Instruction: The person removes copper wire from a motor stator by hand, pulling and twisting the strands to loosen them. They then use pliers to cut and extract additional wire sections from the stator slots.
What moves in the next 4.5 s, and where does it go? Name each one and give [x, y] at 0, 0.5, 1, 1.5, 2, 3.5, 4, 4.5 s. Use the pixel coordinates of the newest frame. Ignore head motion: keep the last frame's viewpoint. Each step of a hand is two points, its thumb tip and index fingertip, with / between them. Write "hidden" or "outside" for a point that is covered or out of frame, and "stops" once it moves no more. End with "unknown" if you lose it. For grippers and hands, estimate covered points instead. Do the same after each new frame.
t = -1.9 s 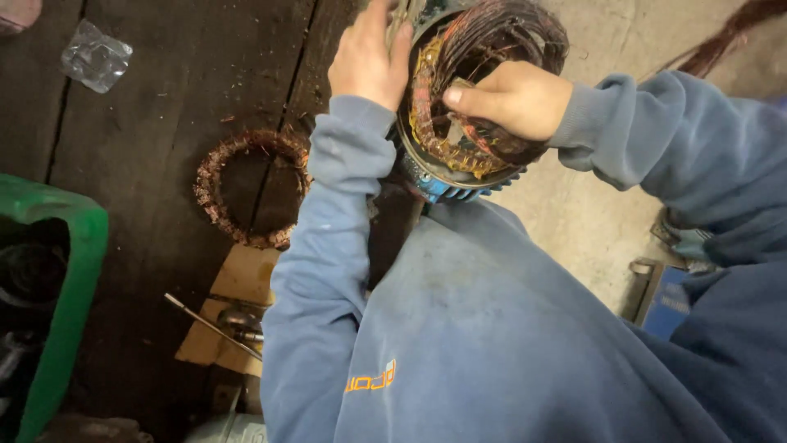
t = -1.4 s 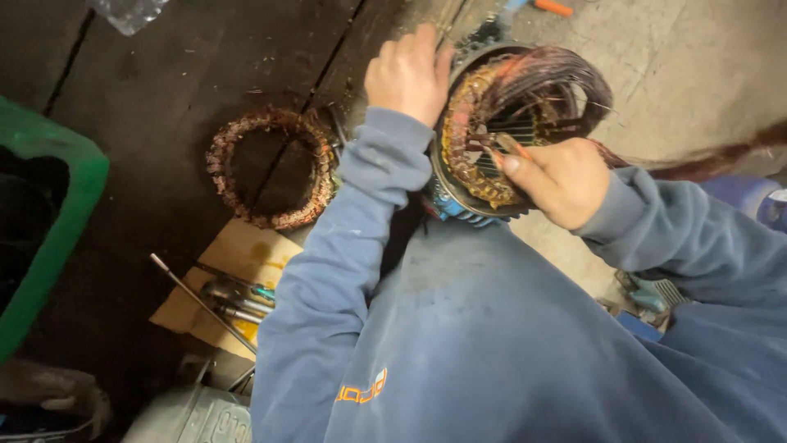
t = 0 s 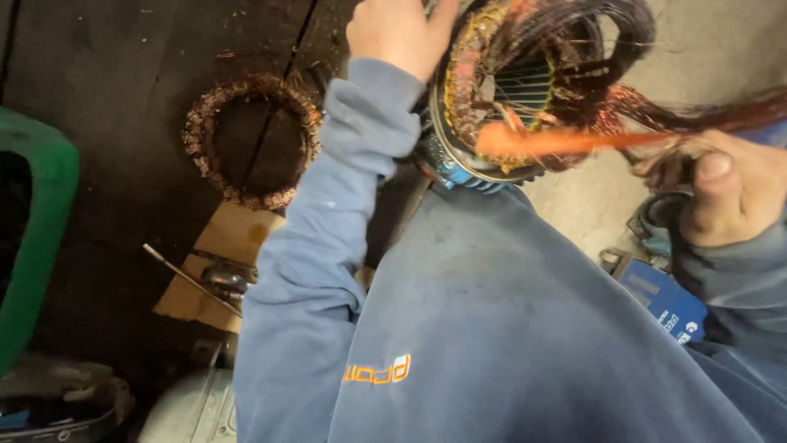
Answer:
copper wire bundle: hidden hidden hidden hidden [503, 105] [587, 192] [573, 163] [667, 227]
copper wire bundle: [603, 140] [473, 135] [687, 184] [732, 89] [749, 143] stops
right hand: [670, 145]/[638, 166] [510, 174]/[552, 122] [747, 166]/[746, 159] outside [522, 136]/[535, 100] [638, 227]/[616, 224] [494, 226]/[526, 177] [677, 357]/[672, 290]

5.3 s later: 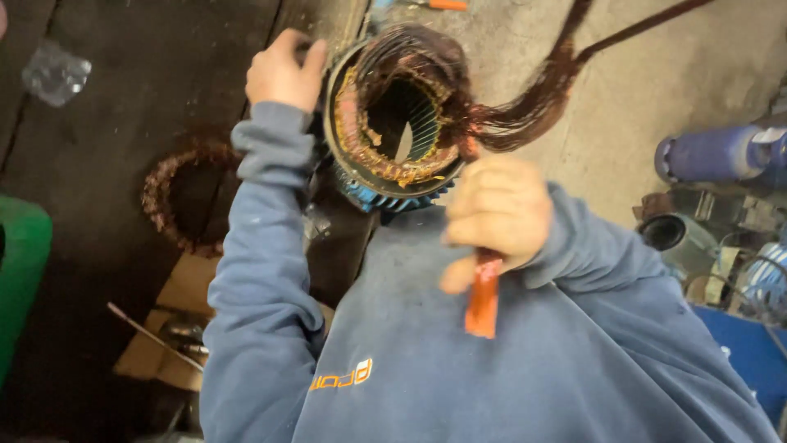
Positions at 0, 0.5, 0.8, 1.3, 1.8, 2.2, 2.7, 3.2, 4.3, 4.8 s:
copper wire bundle: [483, 228] [474, 227] [474, 227] [474, 227] hidden hidden hidden hidden [447, 231] [405, 176]
left hand: [319, 45]/[304, 43] [191, 114]/[190, 94] [194, 442]/[199, 351] [448, 314]/[417, 297] [413, 292]/[403, 290] [512, 305]/[488, 280] [675, 196]/[691, 172] [618, 184]/[620, 172] [486, 223]/[472, 198] [433, 161]/[417, 142]
right hand: [471, 285]/[475, 224] [578, 103]/[578, 97] [542, 106]/[539, 107] [550, 296]/[541, 314] outside [512, 337]/[492, 338] [452, 183]/[439, 176] [520, 79]/[507, 64] [504, 142]/[507, 62] [483, 44]/[477, 18]

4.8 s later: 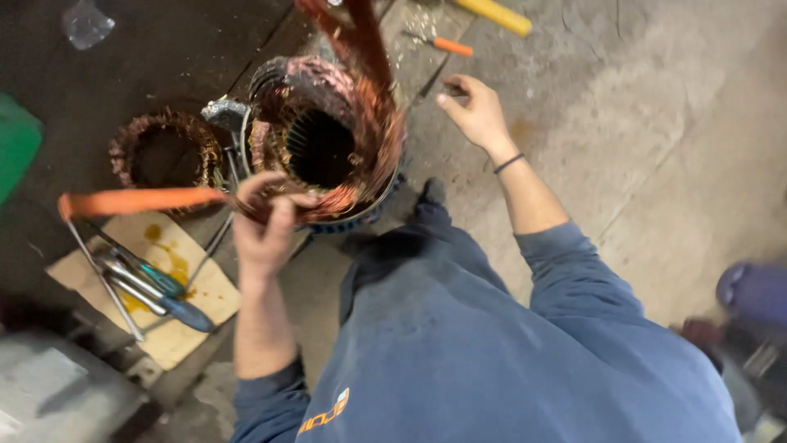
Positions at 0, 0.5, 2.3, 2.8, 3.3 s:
red and blue cutting pliers: hidden outside [380, 209] stops
copper wire bundle: [228, 199] [260, 242] [257, 224] [263, 224] [285, 201]
left hand: [281, 195]/[274, 172] [279, 221]/[276, 216] [283, 207]/[286, 196] [282, 206]/[283, 194] [304, 183]/[305, 166]
right hand: [434, 99]/[443, 73] [365, 11]/outside [408, 242]/[411, 238] unknown

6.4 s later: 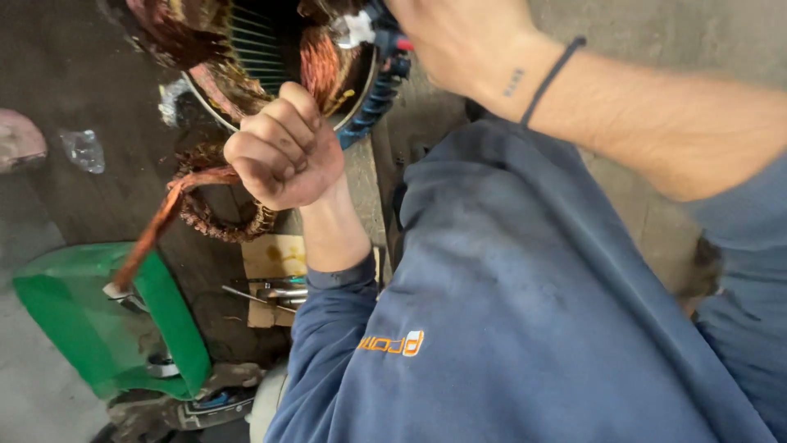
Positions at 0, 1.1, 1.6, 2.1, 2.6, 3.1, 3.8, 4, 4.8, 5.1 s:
red and blue cutting pliers: [387, 37] [387, 42] [401, 32] [385, 42] [403, 34] [389, 46] [396, 34] [392, 47] [394, 40] [444, 100]
copper wire bundle: [240, 170] [242, 190] [170, 134] [246, 204] [187, 164] [235, 214] [246, 213] [230, 216] [185, 195] [155, 326]
left hand: [233, 168]/[281, 168] [252, 190]/[290, 185] [247, 103]/[268, 142] [243, 196]/[289, 192] [235, 127]/[267, 159] [235, 210]/[278, 202] [234, 207]/[281, 206] [211, 221]/[269, 210] [203, 203]/[258, 203] [61, 440]/[144, 383]
right hand: [433, 33]/outside [430, 24]/outside [425, 41]/outside [427, 27]/outside [426, 33]/outside [423, 38]/outside [439, 33]/outside [428, 44]/outside [418, 47]/[417, 6] [462, 114]/[440, 21]

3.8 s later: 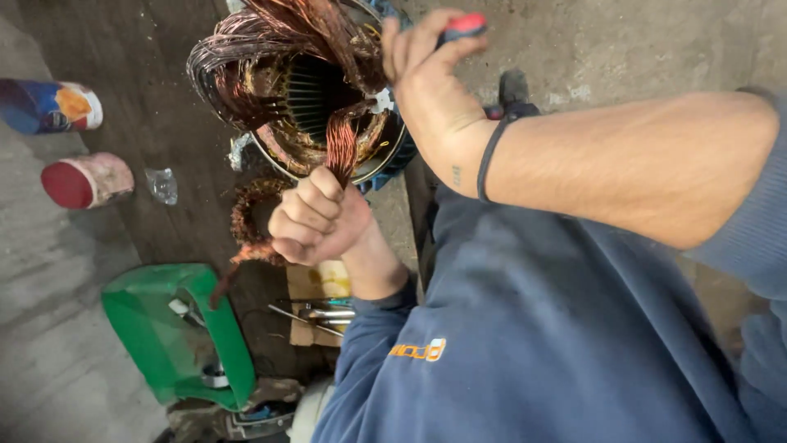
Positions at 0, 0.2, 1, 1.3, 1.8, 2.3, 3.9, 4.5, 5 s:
red and blue cutting pliers: [412, 80] [410, 89] [412, 82] [456, 135] [485, 172] [505, 161] [517, 101] [412, 58] [389, 89]
copper wire bundle: [283, 240] [271, 243] [234, 227] [207, 337] [278, 292] [310, 289] [269, 287] stops
copper wire bundle: [320, 27] [320, 27] hidden hidden hidden hidden [283, 30] [193, 182] [197, 147]
left hand: [272, 237]/[312, 234] [253, 250]/[301, 238] [247, 239]/[291, 236] [135, 430]/[197, 386] [284, 306]/[287, 300] [275, 298]/[275, 294] outside/[280, 18] [114, 274]/[155, 214] [203, 170]/[221, 115]
right hand: [451, 76]/[391, 8] [442, 84]/[441, 46] [434, 87]/[431, 53] [474, 147]/[448, 69] [495, 194]/[476, 178] [512, 189]/[504, 172] [535, 119]/[514, 92] [449, 55]/outside [417, 79]/[373, 21]

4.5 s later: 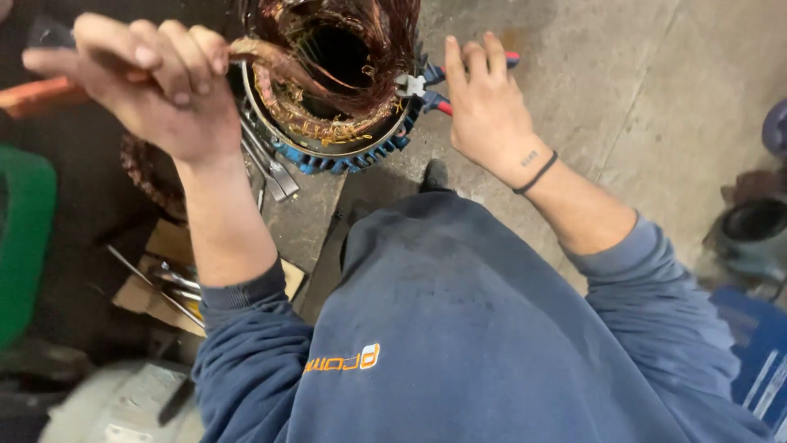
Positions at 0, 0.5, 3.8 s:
red and blue cutting pliers: [439, 89] [415, 99] hidden
copper wire bundle: [215, 55] [268, 27] [293, 121]
left hand: [51, 85]/[155, 57] [271, 48]/[317, 18] [255, 100]/[301, 145]
right hand: [463, 104]/[456, 36] [436, 106]/[439, 43] unknown

